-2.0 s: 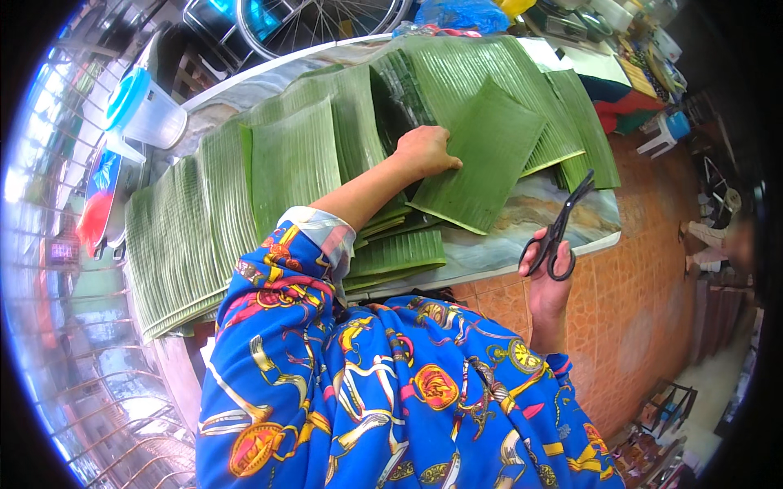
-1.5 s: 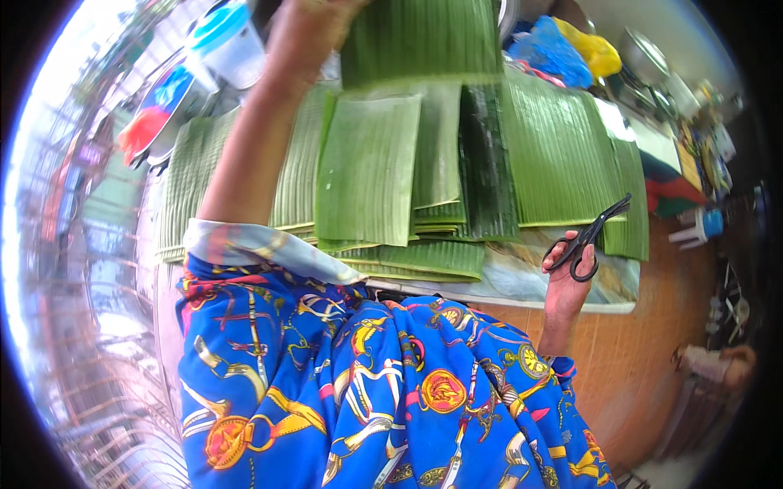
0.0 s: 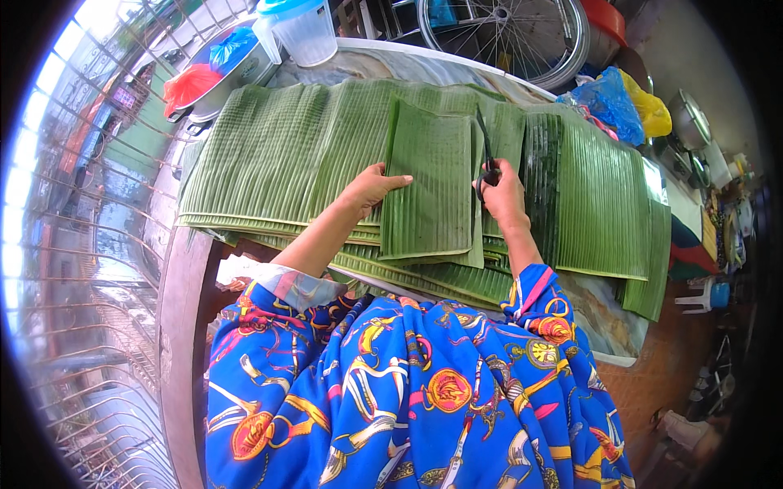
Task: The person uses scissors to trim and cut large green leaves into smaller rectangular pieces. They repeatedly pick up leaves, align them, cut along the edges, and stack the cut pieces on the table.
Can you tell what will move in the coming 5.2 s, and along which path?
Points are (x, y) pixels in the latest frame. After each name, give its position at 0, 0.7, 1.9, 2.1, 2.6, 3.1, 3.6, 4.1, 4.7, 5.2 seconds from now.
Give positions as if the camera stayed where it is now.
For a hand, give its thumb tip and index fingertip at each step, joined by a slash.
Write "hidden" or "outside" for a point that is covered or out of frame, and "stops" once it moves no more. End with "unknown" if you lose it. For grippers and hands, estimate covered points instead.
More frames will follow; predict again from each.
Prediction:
black scissors: (488, 161) (499, 174) (475, 190) (508, 182) (565, 104) (505, 143) (514, 159) (517, 157) (524, 159) (527, 139)
stack of cut rectangular banana leaves: (433, 186) (439, 173) (417, 188) (449, 162) (487, 115) (459, 157) (461, 163) (461, 161) (468, 161) (466, 156)
left hand: (411, 176)/(403, 173) (415, 181)/(411, 161) (390, 201)/(385, 183) (419, 177)/(413, 158) (437, 99)/(428, 79) (428, 169)/(408, 151) (434, 177)/(417, 144) (402, 159)/(392, 150) (418, 171)/(400, 137) (418, 169)/(400, 138)
right hand: (477, 180)/(489, 168) (481, 173)/(491, 174) (455, 207)/(465, 191) (490, 185)/(504, 166) (537, 109)/(548, 94) (493, 162)/(506, 148) (497, 178)/(521, 167) (498, 176)/(518, 169) (505, 175)/(520, 167) (506, 157)/(524, 145)

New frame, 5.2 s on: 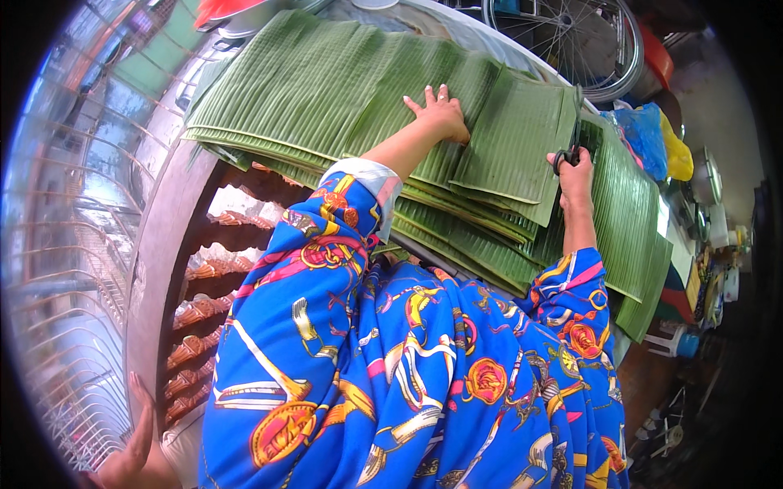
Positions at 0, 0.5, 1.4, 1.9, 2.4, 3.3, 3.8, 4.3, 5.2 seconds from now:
black scissors: (573, 144) (575, 159) (596, 228) (589, 271) (582, 284) (602, 246) (615, 230) (636, 261) (608, 189)
stack of cut rectangular banana leaves: (516, 141) (519, 150) (550, 197) (552, 233) (549, 239) (564, 212) (584, 196) (622, 226) (548, 161)
left hand: (462, 139)/(449, 104) (468, 138)/(448, 99) (482, 120)/(461, 80) (495, 179)/(499, 170) (479, 190)/(489, 171) (476, 243)/(482, 225) (498, 195)/(511, 179) (477, 199)/(498, 196) (532, 156)/(525, 149)
right hand: (550, 153)/(567, 148) (550, 166)/(564, 160) (572, 226)/(586, 218) (569, 262)/(580, 262) (563, 272)/(577, 273) (584, 233)/(596, 233) (598, 213)/(611, 214) (630, 242)/(636, 251) (579, 198)/(589, 170)

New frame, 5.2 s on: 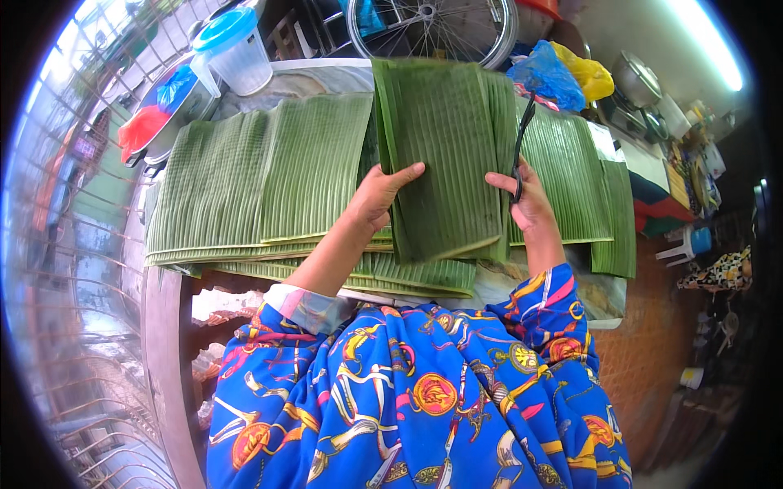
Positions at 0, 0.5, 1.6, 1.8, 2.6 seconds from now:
black scissors: (519, 153) (507, 134) (494, 185) (497, 186) (445, 169)
stack of cut rectangular banana leaves: (445, 159) (448, 103) (444, 184) (442, 177) (430, 165)
left hand: (424, 164)/(422, 158) (414, 127)/(414, 127) (420, 162)/(401, 174) (415, 161)/(401, 170) (415, 146)/(433, 160)
right hand: (491, 178)/(494, 145) (476, 153)/(482, 121) (470, 193)/(478, 176) (474, 195)/(481, 174) (425, 192)/(444, 175)

